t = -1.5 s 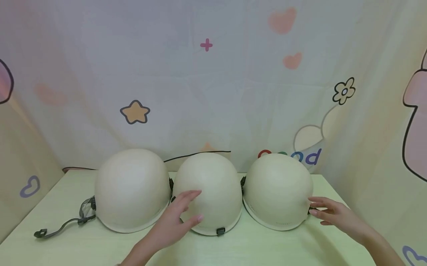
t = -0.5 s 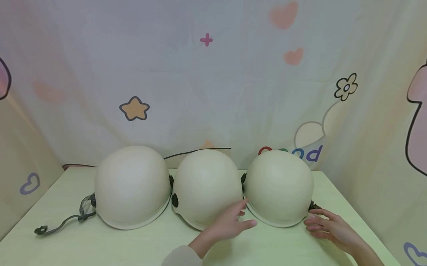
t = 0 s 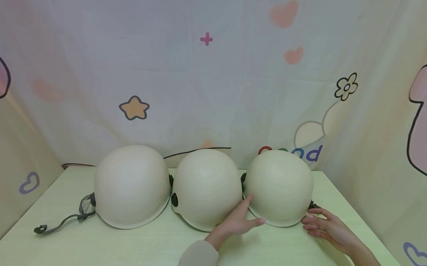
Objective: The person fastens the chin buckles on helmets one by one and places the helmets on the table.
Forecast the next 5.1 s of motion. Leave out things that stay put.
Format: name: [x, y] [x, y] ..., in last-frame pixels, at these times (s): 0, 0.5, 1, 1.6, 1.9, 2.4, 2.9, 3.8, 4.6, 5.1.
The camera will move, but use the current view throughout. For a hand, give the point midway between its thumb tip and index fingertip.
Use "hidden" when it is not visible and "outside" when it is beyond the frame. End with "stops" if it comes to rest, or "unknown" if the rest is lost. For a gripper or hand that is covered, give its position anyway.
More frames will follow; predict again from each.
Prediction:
white helmet with chin strap: [278, 188] [278, 188] [279, 188] [279, 186] [279, 182] [280, 179] [283, 177] [287, 181] [276, 191] [273, 192]
right hand: [305, 209] [305, 210] [304, 209] [305, 207] [307, 200] [307, 195] [308, 187] [310, 178] [289, 186] [285, 192]

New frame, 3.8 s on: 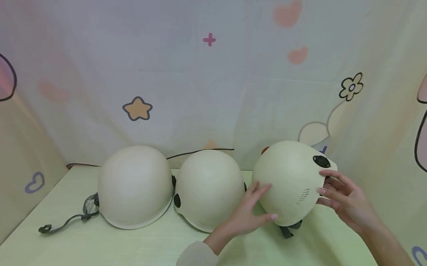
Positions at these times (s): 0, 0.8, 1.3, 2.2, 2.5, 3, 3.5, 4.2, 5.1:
white helmet with chin strap: [291, 183] [280, 192] [276, 194] [277, 194] [286, 196] [291, 198] [293, 200] [294, 204] [293, 205]
left hand: [272, 194] [265, 188] [265, 188] [262, 192] [258, 197] [260, 183] [255, 189] stops
right hand: [315, 179] [293, 187] [289, 194] [299, 222] [299, 223] [302, 221] [304, 220] [328, 191] [329, 190]

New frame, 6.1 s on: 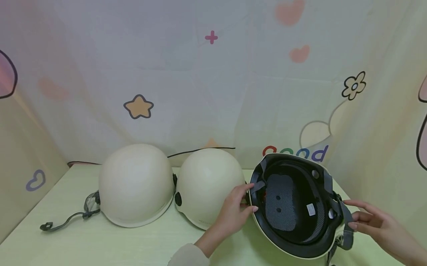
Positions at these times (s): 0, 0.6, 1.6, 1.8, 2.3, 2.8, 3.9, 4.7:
right hand: [339, 206] [335, 225] [323, 206] [324, 209] [328, 215] [332, 214] [321, 216] [325, 215]

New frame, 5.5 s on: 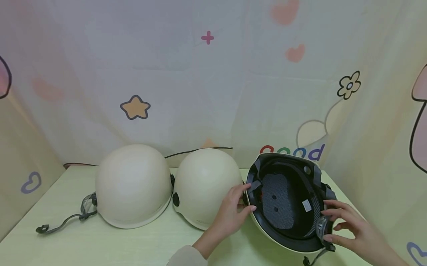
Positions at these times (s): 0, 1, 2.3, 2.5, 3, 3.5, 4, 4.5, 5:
right hand: [318, 218] [314, 223] [314, 221] [314, 221] [317, 226] [319, 222] [320, 222] [325, 215] [329, 209]

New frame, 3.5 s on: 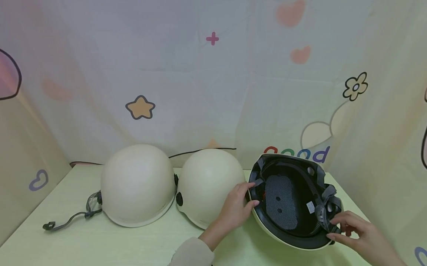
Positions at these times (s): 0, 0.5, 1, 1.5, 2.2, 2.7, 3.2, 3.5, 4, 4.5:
right hand: [323, 224] [324, 225] [329, 218] [334, 212] [318, 214] [315, 218] [314, 219] [314, 219] [314, 222] [315, 222]

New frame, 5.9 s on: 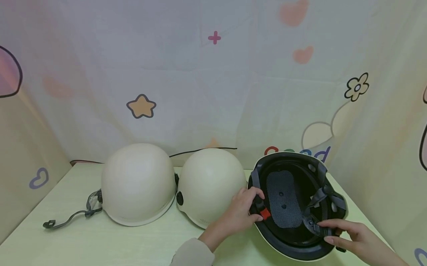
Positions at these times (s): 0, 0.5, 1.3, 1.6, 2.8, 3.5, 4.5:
white helmet with chin strap: [298, 205] [298, 206] [295, 202] [295, 201] [295, 199] stops
left hand: [262, 202] [264, 204] [265, 199] [265, 198] [271, 201] [272, 198] [272, 197]
right hand: [316, 224] [316, 225] [298, 218] [291, 215] [281, 210] [282, 206] [283, 204]

